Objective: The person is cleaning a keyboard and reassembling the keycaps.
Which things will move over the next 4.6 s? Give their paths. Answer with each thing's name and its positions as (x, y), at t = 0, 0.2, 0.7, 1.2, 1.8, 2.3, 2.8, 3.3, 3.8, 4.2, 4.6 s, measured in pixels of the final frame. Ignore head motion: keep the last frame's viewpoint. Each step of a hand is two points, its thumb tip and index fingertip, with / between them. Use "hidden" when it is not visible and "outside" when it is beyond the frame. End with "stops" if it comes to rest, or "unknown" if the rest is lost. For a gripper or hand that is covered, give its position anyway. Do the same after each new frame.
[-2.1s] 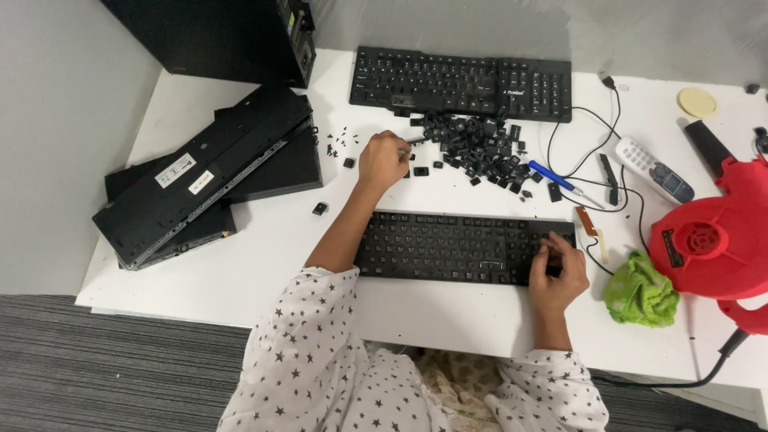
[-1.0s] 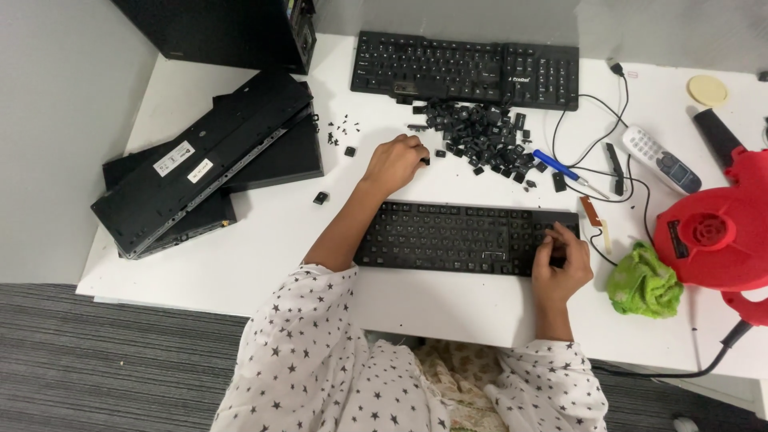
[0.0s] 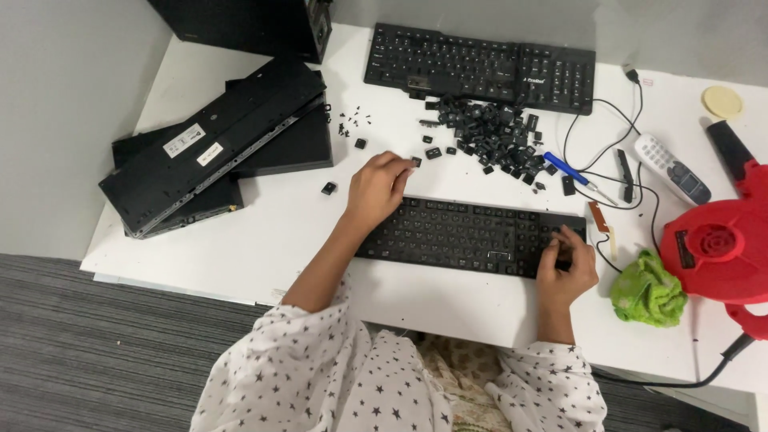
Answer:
small black screws: (352, 121) (352, 121) (352, 121) (352, 121) hidden hidden hidden hidden (354, 139) (354, 140) (358, 144)
black keycap: (360, 143) (360, 143) (378, 151) (398, 159) (406, 162) stops
left hand: (408, 171)/(412, 167) (354, 204)/(357, 198) (355, 152)/(366, 139) (381, 163)/(394, 153) (408, 135)/(368, 99) (404, 133)/(353, 104) (363, 145)/(364, 127) (361, 145)/(363, 139) (338, 131)/(358, 127) (341, 144)/(356, 134) (346, 146)/(360, 132)

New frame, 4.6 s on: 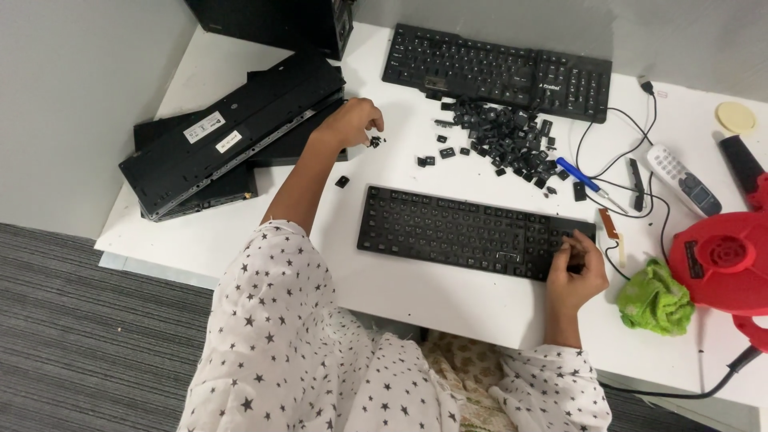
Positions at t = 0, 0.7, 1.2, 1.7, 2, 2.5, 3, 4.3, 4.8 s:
left hand: (363, 143)/(378, 130) (376, 151)/(383, 144) (370, 126)/(373, 128) (371, 137)/(371, 139) (372, 135)/(370, 139) (365, 133)/(366, 132) (216, 287)/(212, 288) (421, 164)/(380, 134) (406, 151)/(363, 128)

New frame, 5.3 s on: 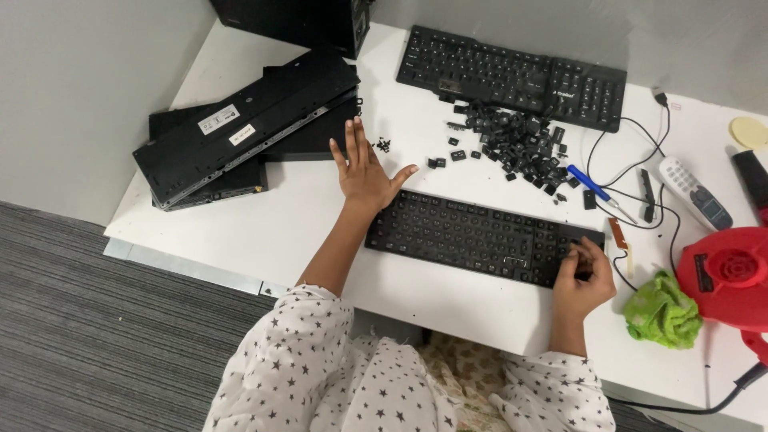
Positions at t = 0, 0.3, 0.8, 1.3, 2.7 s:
left hand: (415, 166)/(361, 139) (416, 162)/(366, 133) (406, 158)/(363, 117) (381, 245)/(364, 219) (368, 221)/(359, 205)
right hand: (576, 252)/(585, 237) (575, 252)/(584, 238) (577, 253)/(587, 238) (583, 256)/(590, 242) (580, 262)/(593, 252)

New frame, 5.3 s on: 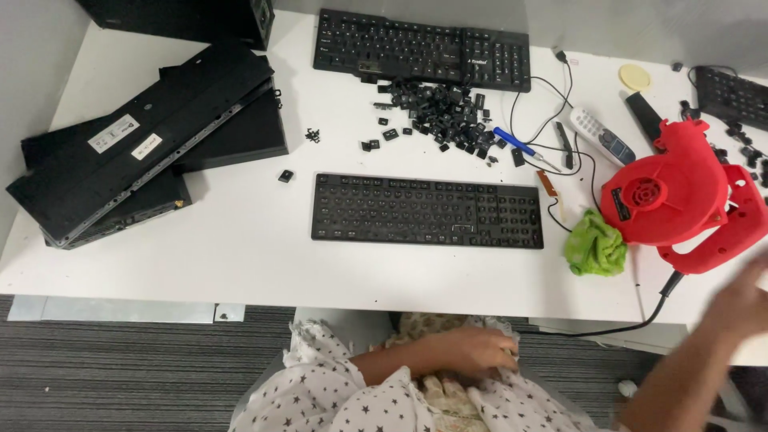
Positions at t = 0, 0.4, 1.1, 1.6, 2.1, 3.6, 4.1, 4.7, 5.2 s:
black keycap: (383, 121) (383, 121) (391, 119) (356, 187) (348, 202) (333, 179) (327, 178) stops
left hand: (499, 373)/(513, 371) (390, 253)/(390, 250) (331, 218)/(330, 219) (330, 210)/(329, 204) (353, 201)/(353, 194) (329, 199)/(326, 190) (337, 202)/(335, 191) stops

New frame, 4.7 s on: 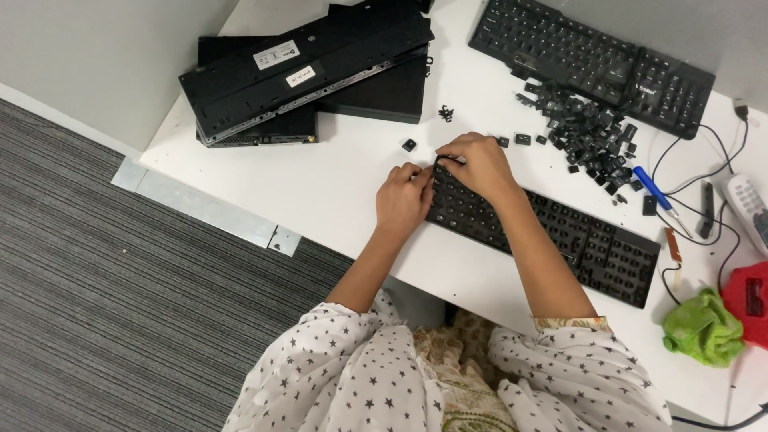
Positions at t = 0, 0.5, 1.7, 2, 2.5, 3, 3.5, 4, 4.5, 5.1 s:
left hand: (429, 183)/(430, 170) (427, 184)/(430, 170) (425, 184)/(427, 168) (425, 182)/(427, 168) (426, 181)/(427, 170) (424, 182)/(426, 169) (425, 180)/(425, 168) (422, 177)/(418, 171) (424, 164)/(426, 161) (427, 163)/(436, 155)

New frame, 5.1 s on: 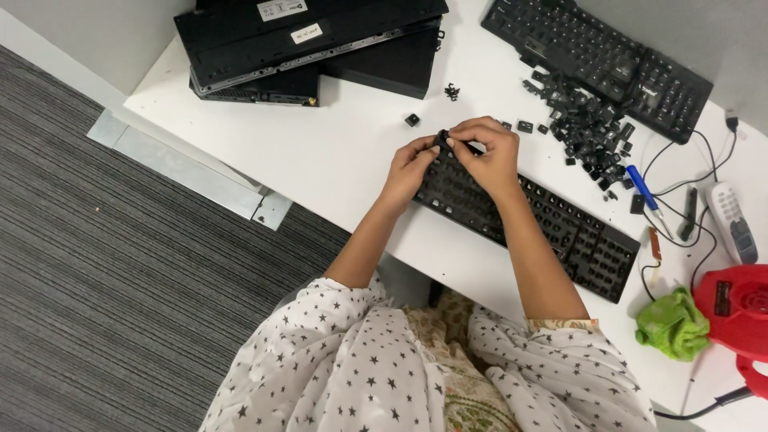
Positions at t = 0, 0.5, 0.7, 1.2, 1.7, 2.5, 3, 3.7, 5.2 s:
left hand: (436, 148)/(445, 142) (436, 150)/(445, 143) (434, 139)/(445, 146) (439, 139)/(441, 152) (442, 141)/(440, 156) (441, 140)/(439, 162) (437, 140)/(433, 166) (433, 140)/(437, 159) (440, 136)/(439, 155)
right hand: (451, 140)/(451, 133) (450, 146)/(447, 140) (449, 145)/(443, 142) (448, 150)/(449, 139) (447, 147)/(445, 141) (444, 148)/(446, 148) (441, 149)/(443, 150) (442, 151)/(443, 141) (445, 146)/(445, 141)

